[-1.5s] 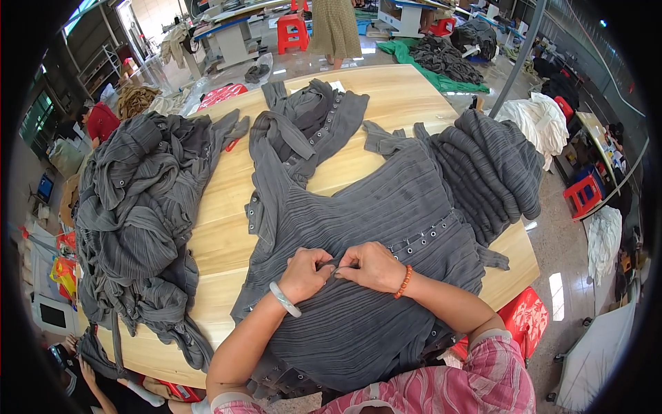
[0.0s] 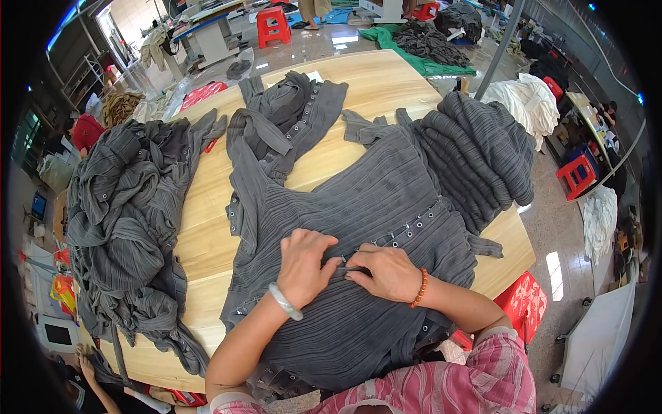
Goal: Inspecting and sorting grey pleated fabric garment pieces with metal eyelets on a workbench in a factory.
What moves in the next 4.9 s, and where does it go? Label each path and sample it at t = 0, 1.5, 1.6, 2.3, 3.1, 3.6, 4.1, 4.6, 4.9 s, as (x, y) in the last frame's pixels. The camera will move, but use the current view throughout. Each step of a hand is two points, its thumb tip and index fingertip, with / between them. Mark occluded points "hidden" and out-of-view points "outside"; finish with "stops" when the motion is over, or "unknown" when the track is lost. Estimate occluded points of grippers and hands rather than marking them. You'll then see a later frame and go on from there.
grey pleated top with hook-and-eye front: (350, 254) (345, 252) (346, 252) (359, 246) (363, 241) stops
left hand: (334, 257)/(332, 242) (333, 264)/(337, 262) (333, 263)/(336, 262) (352, 253)/(352, 254) (371, 245)/(365, 245) (364, 248)/(364, 249) (383, 236)/(380, 237) (378, 240)/(377, 239) (378, 241)/(376, 240)
right hand: (351, 276)/(355, 268) (347, 268)/(354, 264) (349, 269)/(356, 263) (361, 260)/(367, 255) (380, 256)/(385, 250) (377, 254)/(385, 251) (396, 250)/(398, 244) (387, 248)/(392, 244) (387, 250)/(393, 245)

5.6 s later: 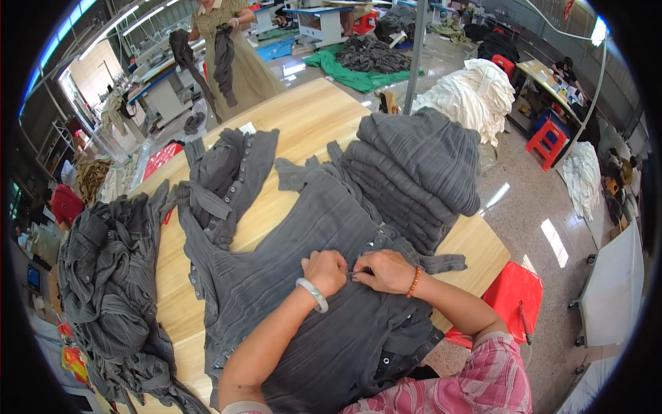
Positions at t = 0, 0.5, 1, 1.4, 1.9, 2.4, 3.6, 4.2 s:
grey pleated top with hook-and-eye front: (319, 285) (322, 281) (322, 279) (323, 280) (322, 277) (326, 276) stops
left hand: (342, 270)/(343, 269) (342, 270)/(340, 269) (360, 260)/(353, 254) (358, 256)/(359, 256) (363, 253)/(360, 252) (366, 250)/(366, 246) (375, 236)/(368, 236) (374, 235)/(373, 232)
right hand: (357, 277)/(359, 271) (352, 276)/(359, 270) (372, 268)/(374, 261) (365, 264)/(369, 259) (385, 261)/(387, 254) (382, 257)/(382, 249) (389, 249)/(391, 244) (392, 244)/(391, 240)

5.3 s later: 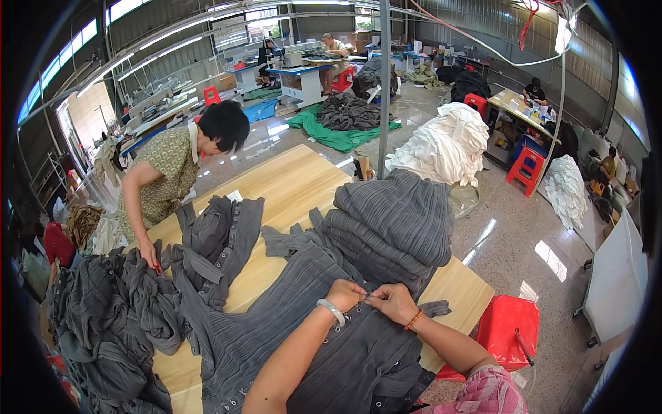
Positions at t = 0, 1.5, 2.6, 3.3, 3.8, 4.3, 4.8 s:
grey pleated top with hook-and-eye front: (310, 326) (290, 365) (271, 378) (267, 381) (264, 384) (289, 371) (287, 384)
left hand: (363, 297)/(364, 295) outside/(256, 401) outside outside outside outside outside
right hand: (368, 300)/(372, 298) (363, 310)/(355, 296) (279, 371)/(265, 357) (282, 383)/(266, 366) (307, 376)/(298, 370) (395, 413)/(377, 413) (440, 379)/(440, 367)

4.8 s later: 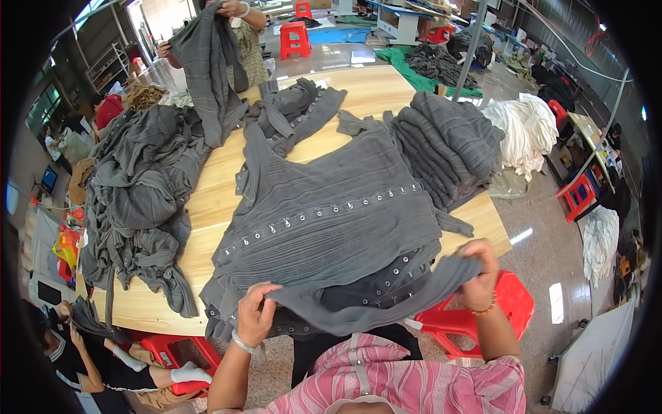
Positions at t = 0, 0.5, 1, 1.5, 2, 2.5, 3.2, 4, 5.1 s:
grey pleated top with hook-and-eye front: (326, 217) (320, 213) (328, 206) (342, 204) (347, 207) (327, 208) (327, 222) (314, 198) (349, 193)
left hand: (273, 297)/(277, 289) (280, 243)/(275, 245) (377, 272)/(372, 242) (366, 252)/(368, 238) (340, 239)/(348, 219) (346, 256)/(345, 222) (261, 223)/(250, 208) (249, 220)/(243, 214) (337, 216)/(339, 193)
right hand: (454, 266)/(458, 254) (476, 179)/(479, 168) (418, 188)/(413, 193) (419, 178)/(417, 179) (417, 214)/(422, 200) (402, 218)/(402, 200) (284, 125)/(292, 118) outside (469, 76)/(472, 59)

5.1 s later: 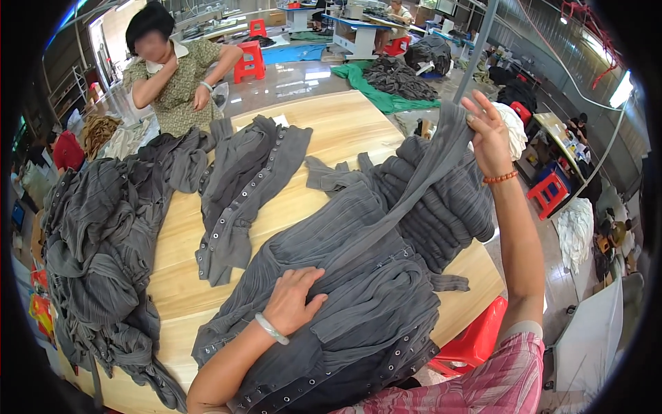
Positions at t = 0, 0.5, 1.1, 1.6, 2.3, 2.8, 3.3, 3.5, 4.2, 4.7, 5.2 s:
grey pleated top with hook-and-eye front: (336, 279) (334, 282) (336, 279) (327, 280) (334, 283) (325, 278) (328, 291) (330, 287) (319, 306) (285, 328) (293, 315)
left hand: (322, 298)/(321, 272) (327, 333)/(327, 306) (268, 255)/(257, 241) (267, 257)/(259, 247) (324, 298)/(310, 260) (330, 300)/(319, 263) (334, 307)/(321, 270) (327, 302)/(319, 264) (309, 388)/(307, 367) (246, 398)/(250, 383) (251, 393)/(249, 376)
right hand: (470, 117)/(471, 93) (345, 283)/(315, 269) (348, 196)/(338, 181) (360, 194)/(356, 191) (355, 252)/(348, 229) (346, 259)/(338, 239) (349, 265)/(341, 246) (349, 253)/(339, 232) (412, 317)/(410, 312) (304, 387)/(280, 367) (252, 370)/(223, 353)

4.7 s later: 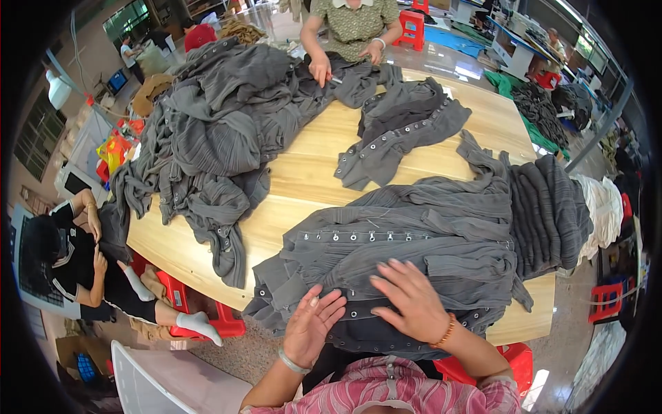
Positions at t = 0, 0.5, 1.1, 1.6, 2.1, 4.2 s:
grey pleated top with hook-and-eye front: (398, 248) (405, 244) (428, 246) (434, 243) (480, 245) (490, 238)
left hand: (311, 298)/(322, 287) (319, 296)/(325, 280) (296, 253)/(315, 251) (298, 234)/(300, 224) (376, 201)/(380, 179) (452, 244)/(467, 248)
right hand: (378, 312)/(377, 279) (330, 277)/(316, 248) (331, 272)/(324, 259) (323, 257)/(320, 209) (396, 194)/(402, 172) (460, 320)/(462, 310)

